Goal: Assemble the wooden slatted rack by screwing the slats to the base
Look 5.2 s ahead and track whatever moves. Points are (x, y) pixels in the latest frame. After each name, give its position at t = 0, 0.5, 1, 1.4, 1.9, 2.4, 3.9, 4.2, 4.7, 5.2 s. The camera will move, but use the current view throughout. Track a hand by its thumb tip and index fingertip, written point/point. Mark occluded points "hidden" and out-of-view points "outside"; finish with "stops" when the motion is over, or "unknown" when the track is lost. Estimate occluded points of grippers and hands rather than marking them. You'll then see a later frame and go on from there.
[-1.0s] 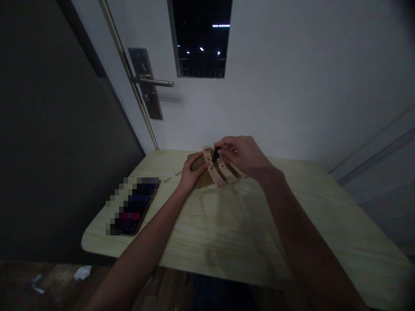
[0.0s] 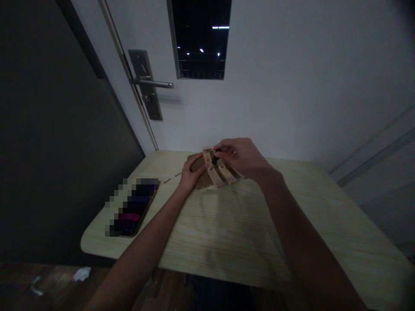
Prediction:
right hand: (217, 154)/(212, 153) (211, 157)/(213, 157) (216, 156)/(212, 155) (212, 157)/(213, 155) (217, 154)/(211, 152) (214, 156)/(215, 156) (212, 159)/(219, 156) (211, 160)/(215, 163) (213, 160)/(215, 162) (217, 156)/(220, 155)

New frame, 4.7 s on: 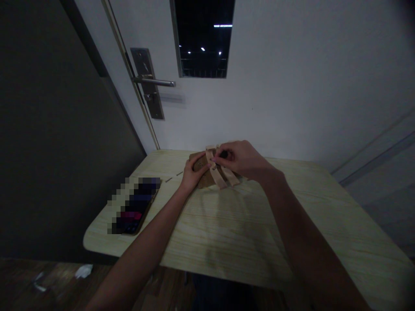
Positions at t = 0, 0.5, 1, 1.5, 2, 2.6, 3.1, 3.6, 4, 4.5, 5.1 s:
left hand: (210, 165)/(206, 154) (211, 165)/(206, 154) (210, 166)/(206, 154) (210, 165)/(206, 154) (212, 168)/(209, 155) (213, 170)/(212, 159) (210, 166)/(213, 158) (220, 169)/(218, 164) (220, 168)/(218, 165) (217, 169)/(219, 164) (216, 171)/(218, 165)
right hand: (215, 159)/(216, 161) (219, 155)/(221, 154) (215, 159)/(215, 160) (218, 157)/(216, 152) (215, 154)/(224, 156) (221, 156)/(215, 149) (215, 152)/(217, 154) (218, 146)/(216, 153) (223, 151)/(212, 145) (222, 149)/(216, 145) (223, 149)/(216, 145)

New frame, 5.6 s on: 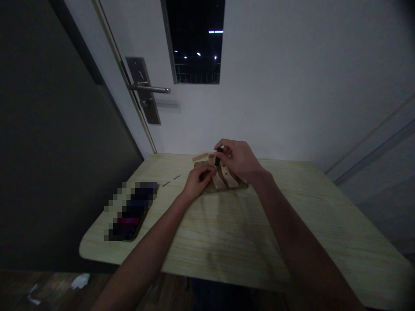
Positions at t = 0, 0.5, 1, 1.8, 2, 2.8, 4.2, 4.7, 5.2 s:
left hand: (213, 173)/(216, 172) (213, 173)/(216, 173) (213, 173)/(216, 174) (213, 174)/(216, 173) (213, 174)/(216, 173) (216, 176)/(216, 168) (220, 185)/(218, 169) stops

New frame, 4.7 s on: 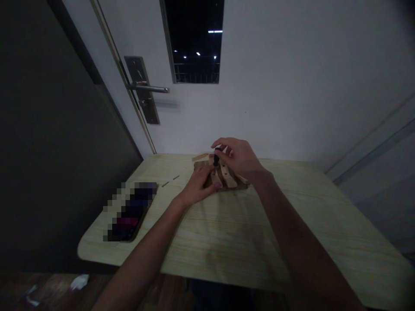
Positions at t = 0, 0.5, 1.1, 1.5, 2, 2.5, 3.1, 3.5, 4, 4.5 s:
left hand: (219, 185)/(218, 168) (219, 185)/(217, 169) (220, 186)/(219, 169) (219, 186)/(219, 168) (216, 184)/(216, 168) (216, 159)/(216, 146) (221, 157)/(222, 146) (218, 155)/(220, 144) (217, 160)/(218, 148) (218, 161)/(215, 149)
right hand: (215, 152)/(211, 150) (217, 153)/(213, 151) (213, 154)/(209, 152) (217, 156)/(209, 147) (214, 155)/(206, 146) (217, 142)/(216, 152) (244, 162)/(245, 157) (238, 168)/(239, 162) (237, 170)/(238, 165) (235, 171)/(237, 166)

